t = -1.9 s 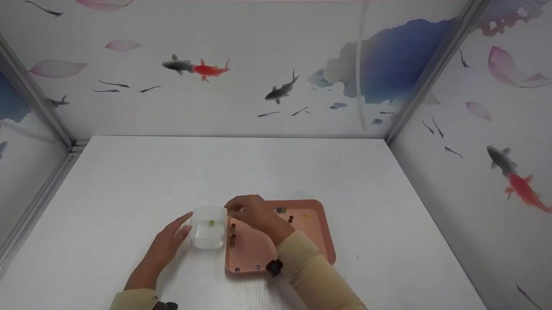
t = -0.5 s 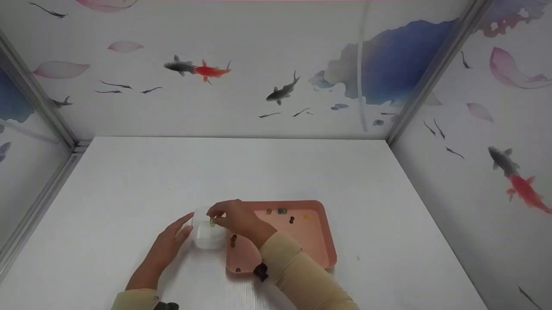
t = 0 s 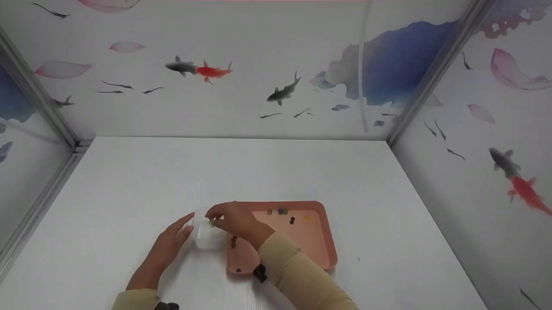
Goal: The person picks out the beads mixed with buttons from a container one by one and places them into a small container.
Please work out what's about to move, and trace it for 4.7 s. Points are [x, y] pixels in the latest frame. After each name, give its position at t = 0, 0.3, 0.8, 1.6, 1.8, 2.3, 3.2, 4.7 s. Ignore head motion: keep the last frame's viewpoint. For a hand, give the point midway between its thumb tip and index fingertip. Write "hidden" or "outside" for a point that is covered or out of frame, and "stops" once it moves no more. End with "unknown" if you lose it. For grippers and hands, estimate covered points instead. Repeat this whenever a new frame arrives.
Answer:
green glass bead: [211, 221] [223, 231] stops
right hand: [214, 220] [213, 219] [213, 214] [215, 212] [217, 212] [224, 211] [242, 210] [263, 208]

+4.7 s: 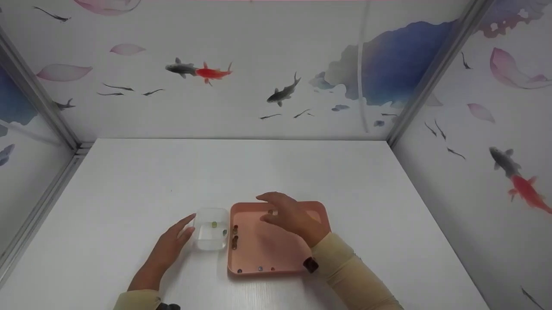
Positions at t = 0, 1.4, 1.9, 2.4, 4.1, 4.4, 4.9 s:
right hand: [264, 209] [277, 208] [282, 207] [284, 206] [287, 207] [290, 208] [292, 209]

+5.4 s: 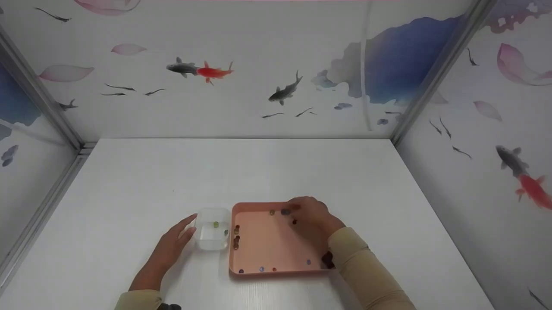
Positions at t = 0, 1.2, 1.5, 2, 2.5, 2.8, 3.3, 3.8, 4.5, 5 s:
green glass bead: [288, 212] [288, 212] [288, 212] [288, 212] [289, 211] [290, 210] [291, 207] [294, 204] [294, 200] [290, 199]
right hand: [292, 210] [291, 214] [291, 213] [291, 213] [291, 212] [292, 213] [292, 210] [293, 206] [294, 201] [290, 199]

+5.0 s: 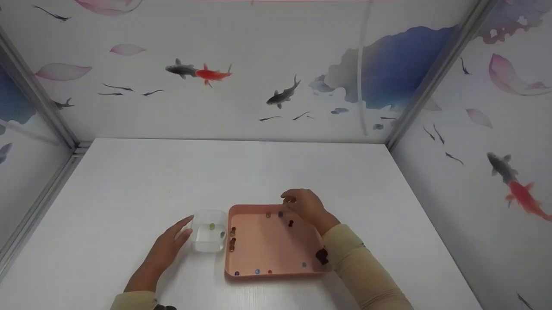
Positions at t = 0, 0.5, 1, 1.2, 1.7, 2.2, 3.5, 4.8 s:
green glass bead: [286, 201] [281, 199] [275, 198] [271, 198] [262, 199] [253, 201] [236, 205] [220, 213]
right hand: [287, 201] [282, 198] [275, 197] [272, 197] [264, 198] [255, 200] [240, 204] [223, 214]

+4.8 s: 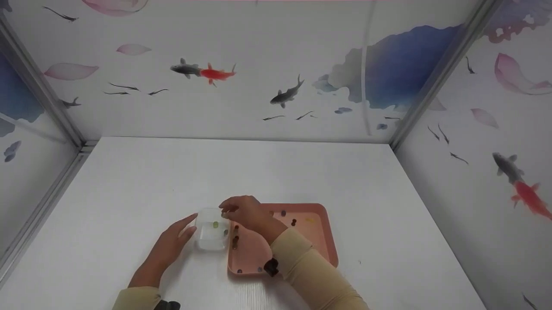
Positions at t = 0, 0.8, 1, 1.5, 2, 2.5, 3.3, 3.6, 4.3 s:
green glass bead: [223, 211] [215, 218] [215, 218] [214, 220] [223, 234] stops
right hand: [226, 212] [220, 216] [219, 217] [218, 219] [216, 214] [216, 212] [223, 211] [228, 211] [240, 206]

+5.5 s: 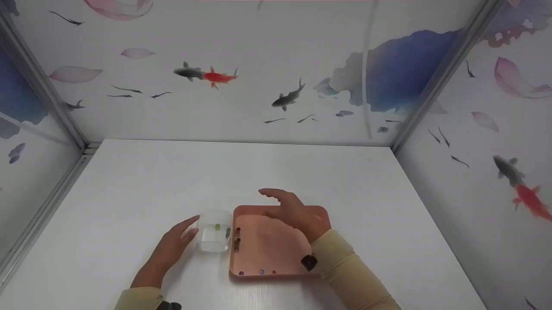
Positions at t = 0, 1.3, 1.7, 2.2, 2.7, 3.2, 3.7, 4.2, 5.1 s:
right hand: [265, 203] [278, 202] [281, 203] [285, 203] [286, 205] [287, 206] [288, 208] [289, 211] [291, 214]

